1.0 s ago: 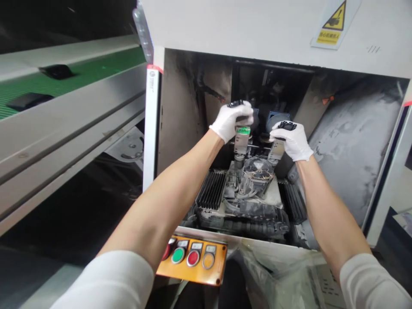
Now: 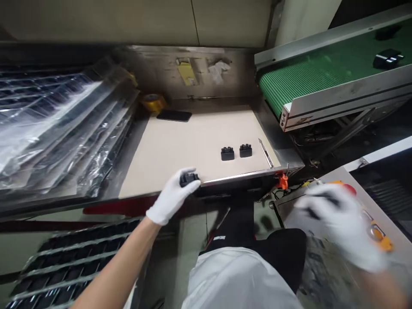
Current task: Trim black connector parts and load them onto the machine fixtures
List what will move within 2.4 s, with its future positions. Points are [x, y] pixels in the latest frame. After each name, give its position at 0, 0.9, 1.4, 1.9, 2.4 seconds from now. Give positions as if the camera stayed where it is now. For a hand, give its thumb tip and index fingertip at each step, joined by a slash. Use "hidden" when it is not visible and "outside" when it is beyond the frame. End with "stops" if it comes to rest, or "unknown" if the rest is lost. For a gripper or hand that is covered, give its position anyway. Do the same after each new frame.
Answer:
black connector part: [189, 179] [165, 160] [165, 160] hidden hidden
black connector part: [322, 203] [188, 159] [188, 159] hidden hidden
black connector part: [227, 154] [228, 151] [217, 164] [402, 228] outside
black connector part: [245, 150] [242, 153] [251, 167] outside outside
left hand: [203, 181]/[197, 171] [231, 159]/[232, 148] [229, 158]/[224, 151] outside outside
right hand: [264, 189]/[265, 191] [243, 156]/[241, 146] [252, 170]/[254, 164] outside outside

